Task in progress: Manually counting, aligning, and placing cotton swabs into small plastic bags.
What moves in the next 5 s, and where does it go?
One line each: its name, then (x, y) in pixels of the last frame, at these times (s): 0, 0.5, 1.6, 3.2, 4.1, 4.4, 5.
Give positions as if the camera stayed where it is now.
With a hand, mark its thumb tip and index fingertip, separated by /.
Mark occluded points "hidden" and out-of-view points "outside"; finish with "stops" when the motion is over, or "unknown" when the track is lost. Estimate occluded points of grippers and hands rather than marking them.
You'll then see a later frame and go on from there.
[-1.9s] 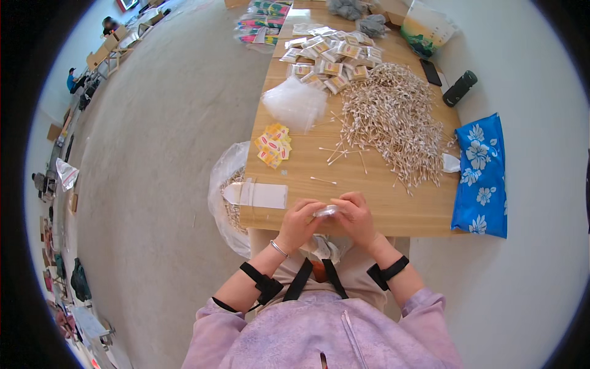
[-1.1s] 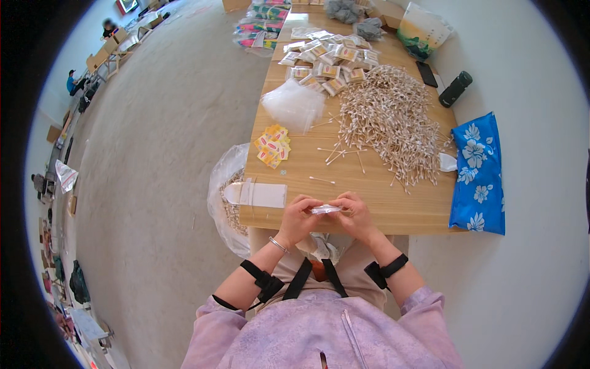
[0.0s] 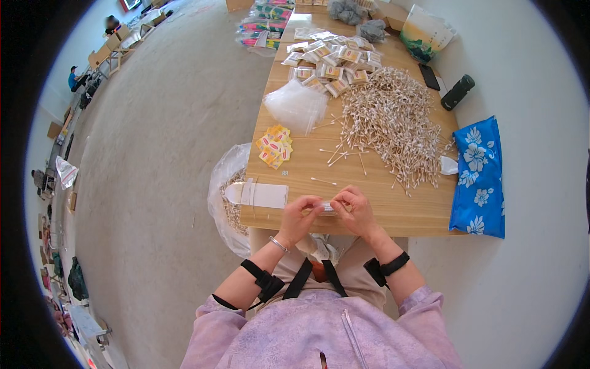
right hand: (334, 204)/(336, 201) (344, 194)/(343, 195) (339, 206)/(335, 205) (331, 204)/(330, 197) (333, 207)/(331, 196) (335, 207)/(332, 200) (337, 203)/(332, 195)

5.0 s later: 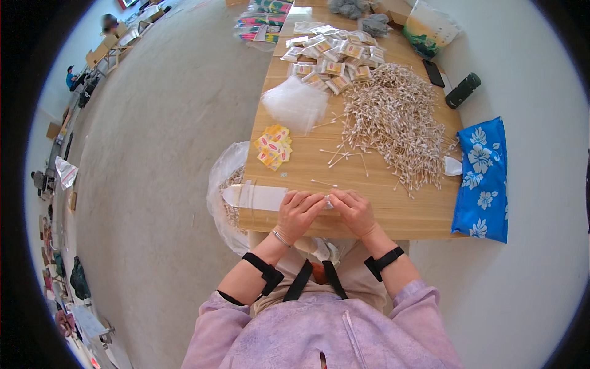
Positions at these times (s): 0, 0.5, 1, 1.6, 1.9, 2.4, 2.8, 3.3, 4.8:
left hand: (317, 210)/(324, 201) (324, 200)/(321, 195) (322, 204)/(320, 200) (324, 204)/(321, 199) (324, 210)/(321, 207) (321, 208)/(321, 209) (316, 216)/(322, 209) (319, 213)/(321, 207) (288, 201)/(284, 202)
right hand: (338, 205)/(332, 198) (331, 200)/(331, 193) (330, 205)/(330, 201) (329, 207)/(330, 201) (329, 210)/(331, 207) (331, 208)/(331, 211) (339, 213)/(335, 207) (336, 214)/(331, 209) (318, 128)/(324, 116)

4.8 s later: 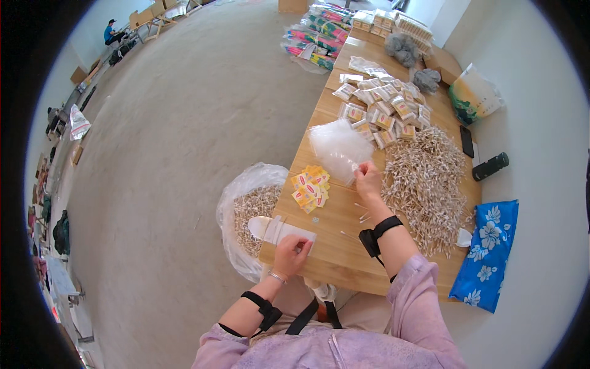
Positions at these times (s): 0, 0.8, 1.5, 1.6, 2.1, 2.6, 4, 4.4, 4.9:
empty clear plastic bag: (347, 166) (299, 221) (273, 221) (276, 221) (270, 223) (256, 217) (247, 221) (247, 218) (253, 221)
left hand: (310, 243)/(306, 243) (303, 234)/(297, 224) (283, 230)/(280, 222) (284, 230)/(281, 222) (274, 224)/(272, 221) (270, 225)/(261, 217) (258, 226)/(260, 229) (257, 228)/(260, 231) (272, 236)/(268, 242)
right hand: (352, 174)/(360, 164) (309, 219)/(309, 225) (290, 222)/(289, 227) (290, 222)/(290, 227) (280, 230)/(286, 230) (278, 226)/(280, 222) (268, 218)/(270, 216) (270, 214)/(271, 211) (275, 213)/(277, 214)

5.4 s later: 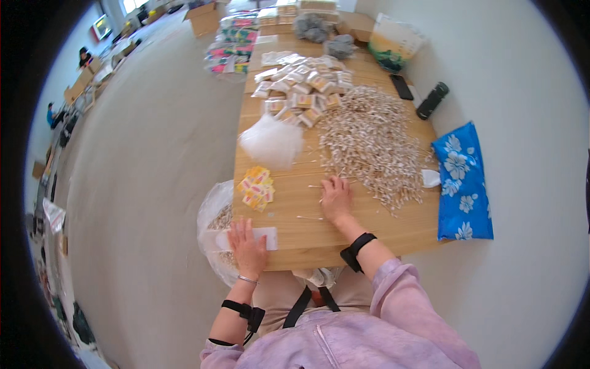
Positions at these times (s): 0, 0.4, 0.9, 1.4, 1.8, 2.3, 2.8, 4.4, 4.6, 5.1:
large pile of loose cotton swabs: (371, 143) (367, 139) (350, 145) (347, 149) (349, 144) stops
small bunch of cotton swabs: hidden hidden hidden hidden hidden hidden (322, 220) (319, 221) (325, 232) (325, 228)
left hand: (264, 239)/(250, 221) (317, 230)/(316, 214) (316, 228)/(316, 216) (318, 231)/(319, 218) (318, 228)/(318, 217) (317, 225)/(316, 219) (315, 227)/(318, 223) (312, 225)/(312, 220) (319, 233)/(319, 230) (315, 214)/(312, 202)
right hand: (322, 193)/(320, 183) (372, 181)/(384, 172) (361, 173)/(363, 162) (393, 152)/(396, 147) (346, 170)/(344, 155) (354, 196)/(355, 180) (339, 202)/(340, 195) (351, 218)/(350, 215) (344, 213)/(345, 211) (335, 204)/(341, 198)

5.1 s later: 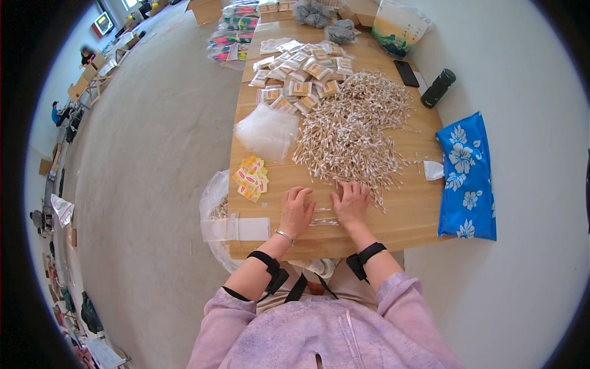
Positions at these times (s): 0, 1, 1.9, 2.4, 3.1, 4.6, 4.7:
left hand: (312, 204)/(310, 192) (321, 225)/(318, 212) (320, 223)/(317, 204) (320, 224)/(319, 210) (319, 223)/(319, 213) (301, 220)/(294, 201) (305, 222)/(298, 201)
right hand: (334, 194)/(341, 187) (335, 200)/(339, 196) (336, 210)/(334, 201) (335, 208)/(330, 200) (340, 225)/(341, 226) (324, 263)/(320, 236) (325, 260)/(322, 233)

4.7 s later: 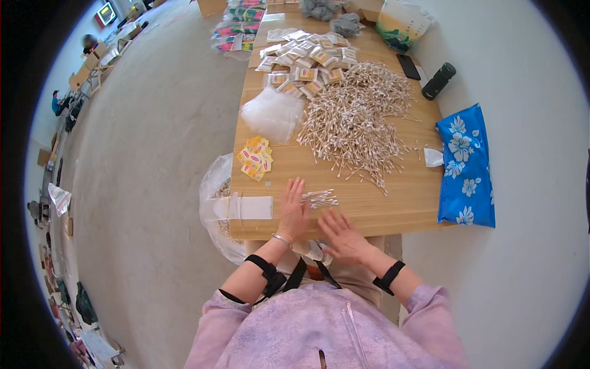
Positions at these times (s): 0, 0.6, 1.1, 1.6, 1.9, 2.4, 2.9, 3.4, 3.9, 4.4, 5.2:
left hand: (307, 204)/(300, 182) (314, 205)/(306, 181) (315, 208)/(312, 194) (313, 207)/(312, 202) (308, 203)/(306, 186) (291, 190)/(291, 178) (300, 191)/(301, 179) (317, 213)/(316, 193) (299, 197)/(291, 177) (295, 192)/(289, 175) (292, 190)/(289, 177)
right hand: (326, 243)/(323, 214) (330, 194)/(336, 177) (327, 203)/(329, 201) (334, 202)/(335, 200) (332, 222)/(334, 221) (305, 221)/(316, 188) (317, 196)/(320, 178) (346, 173)/(351, 174) (323, 191)/(322, 189) (317, 191)/(316, 188) (324, 191)/(321, 184)

